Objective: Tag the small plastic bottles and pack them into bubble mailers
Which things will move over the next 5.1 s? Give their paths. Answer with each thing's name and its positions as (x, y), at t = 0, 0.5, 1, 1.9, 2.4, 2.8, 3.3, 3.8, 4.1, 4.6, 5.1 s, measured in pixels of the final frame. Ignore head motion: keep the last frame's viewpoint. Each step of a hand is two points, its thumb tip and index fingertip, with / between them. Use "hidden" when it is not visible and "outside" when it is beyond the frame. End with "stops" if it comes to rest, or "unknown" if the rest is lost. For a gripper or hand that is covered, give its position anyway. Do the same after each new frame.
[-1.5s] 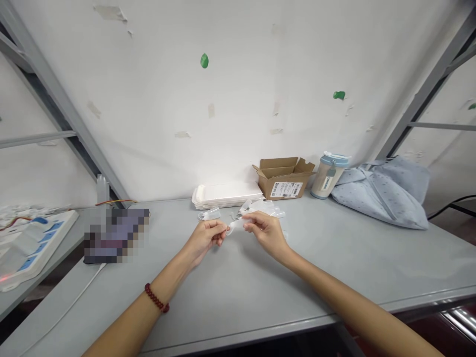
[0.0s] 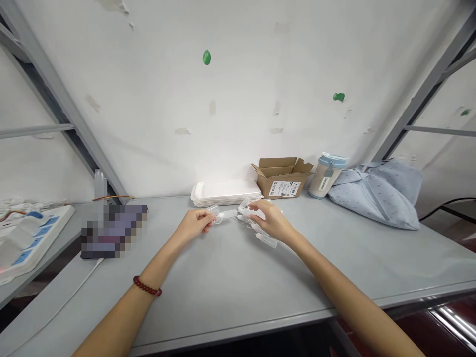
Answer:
small clear plastic bottle with white cap: hidden hidden hidden (250, 213) (243, 213) (241, 214) (240, 214) (239, 216) (237, 218) stops
left hand: (218, 216)/(215, 224) (204, 221)/(201, 230) (203, 222)/(199, 230) (202, 216)/(198, 221) (223, 216)/(225, 221) (224, 214)/(226, 226) (223, 214)/(227, 224) (225, 216)/(228, 225) (226, 217)/(229, 227) (222, 211)/(227, 223) (223, 214)/(220, 223)
right hand: (250, 216)/(247, 211) (252, 218)/(249, 215) (251, 223)/(245, 218) (250, 219)/(243, 218) (247, 211)/(244, 208) (246, 214)/(242, 210) (247, 212)/(242, 212) (245, 214)/(240, 213) (244, 216)/(240, 216) (243, 219)/(239, 220) (242, 222)/(239, 225)

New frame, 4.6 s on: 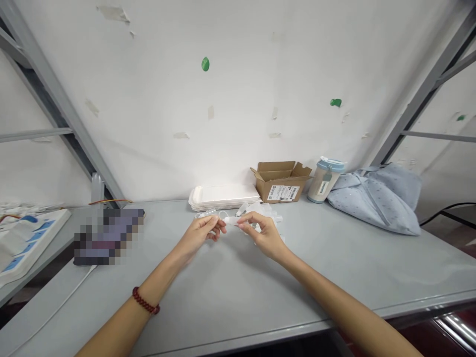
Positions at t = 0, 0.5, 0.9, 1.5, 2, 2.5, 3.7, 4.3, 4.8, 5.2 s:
small clear plastic bottle with white cap: (233, 221) (231, 224) (229, 225) (210, 228) (213, 228) hidden (213, 222) stops
small clear plastic bottle with white cap: hidden hidden hidden (265, 248) (255, 247) (247, 231) (238, 238) stops
left hand: (219, 216)/(224, 228) (221, 219)/(218, 228) (219, 221)/(215, 228) (200, 229)/(190, 238) (209, 232)/(210, 229) (221, 230)/(223, 228) (228, 227)/(229, 236) stops
right hand: (241, 225)/(237, 225) (240, 228)/(237, 230) (240, 230)/(237, 234) (262, 244)/(274, 248) (257, 255)/(261, 249) (248, 238)/(253, 239) (240, 245)/(245, 246) (240, 245)/(245, 247) (241, 244)/(251, 247) (241, 244)/(251, 247)

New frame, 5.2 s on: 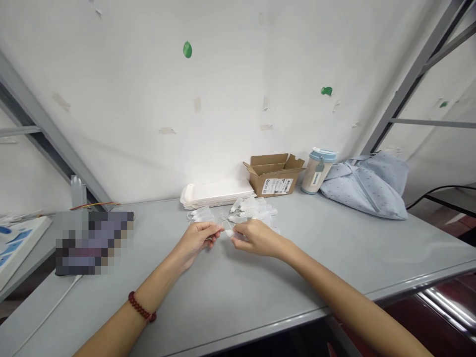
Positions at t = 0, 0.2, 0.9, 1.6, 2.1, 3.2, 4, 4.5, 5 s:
small clear plastic bottle with white cap: (234, 234) (234, 234) (232, 232) (215, 234) (210, 229) (206, 225) hidden hidden hidden
small clear plastic bottle with white cap: hidden hidden hidden hidden hidden (237, 218) (232, 220) (232, 217) (227, 223)
left hand: (222, 226)/(225, 232) (224, 226)/(224, 234) (221, 222)/(223, 230) (201, 238)/(195, 245) (217, 225)/(210, 209) (207, 233)/(204, 213) (213, 226)/(213, 217) (213, 224)/(216, 227) (216, 221)/(217, 222)
right hand: (236, 240)/(246, 243) (235, 240)/(245, 244) (233, 235)/(241, 241) (240, 228)/(231, 225) (238, 229)/(232, 227) (239, 228)/(233, 224) (240, 224)/(229, 225) (236, 225)/(228, 223) (233, 230)/(225, 222)

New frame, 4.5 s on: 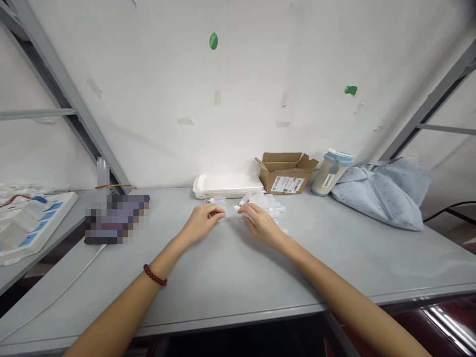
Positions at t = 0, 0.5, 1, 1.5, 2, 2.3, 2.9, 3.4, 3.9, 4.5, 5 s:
small clear plastic bottle with white cap: (242, 209) (237, 214) (236, 214) (237, 213) (236, 213) (235, 213) (235, 214) (237, 219) (237, 221) (240, 213) (238, 218)

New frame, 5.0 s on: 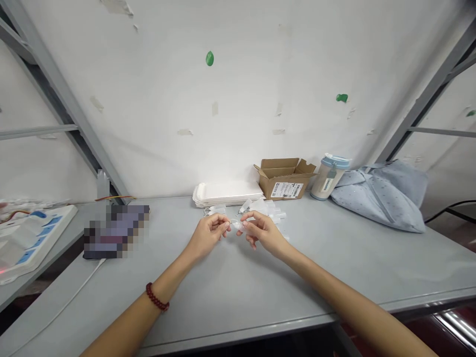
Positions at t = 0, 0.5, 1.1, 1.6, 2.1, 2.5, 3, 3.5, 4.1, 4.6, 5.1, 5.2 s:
small clear plastic bottle with white cap: (239, 226) (240, 228) (230, 220) (217, 211) (218, 212) (218, 212) hidden hidden hidden hidden hidden hidden
small clear plastic bottle with white cap: hidden hidden hidden hidden (249, 205) (244, 212) (242, 219) (246, 215) (240, 223) stops
left hand: (231, 223)/(230, 226) (231, 224)/(232, 227) (222, 215)/(218, 221) (209, 210)/(207, 213) (200, 208)/(203, 210) (213, 211)/(217, 213) (232, 222)/(233, 227) (230, 218)/(229, 228) stops
right hand: (243, 222)/(242, 222) (243, 221)/(244, 224) (245, 213)/(245, 222) (249, 219)/(243, 219) (249, 207)/(243, 209) (247, 214)/(241, 210) (243, 221)/(236, 215) (246, 218)/(239, 212) (240, 226)/(235, 222) stops

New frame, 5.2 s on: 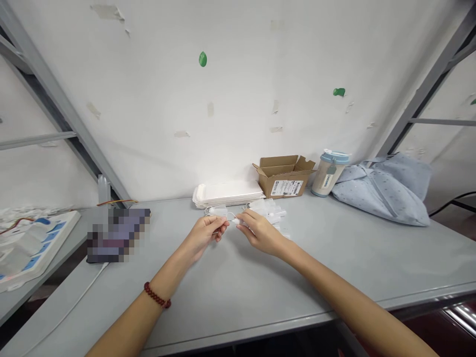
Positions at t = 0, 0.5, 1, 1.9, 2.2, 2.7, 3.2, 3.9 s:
small clear plastic bottle with white cap: (239, 222) (240, 222) (239, 228) (219, 216) (218, 217) (219, 215) (219, 215) hidden
small clear plastic bottle with white cap: hidden hidden hidden hidden (250, 218) (248, 220) (246, 223) (240, 215)
left hand: (228, 216)/(228, 227) (228, 216)/(229, 227) (232, 224)/(227, 237) (209, 212)/(210, 219) (207, 216)/(206, 226) (216, 225)/(214, 229) (222, 227)/(222, 229) (227, 222)/(229, 219)
right hand: (239, 226)/(233, 222) (239, 226)/(233, 222) (239, 230)/(234, 230) (252, 219)/(249, 219) (250, 221)/(250, 223) (251, 225)/(247, 230) (248, 227)/(245, 232) (245, 223)/(238, 215)

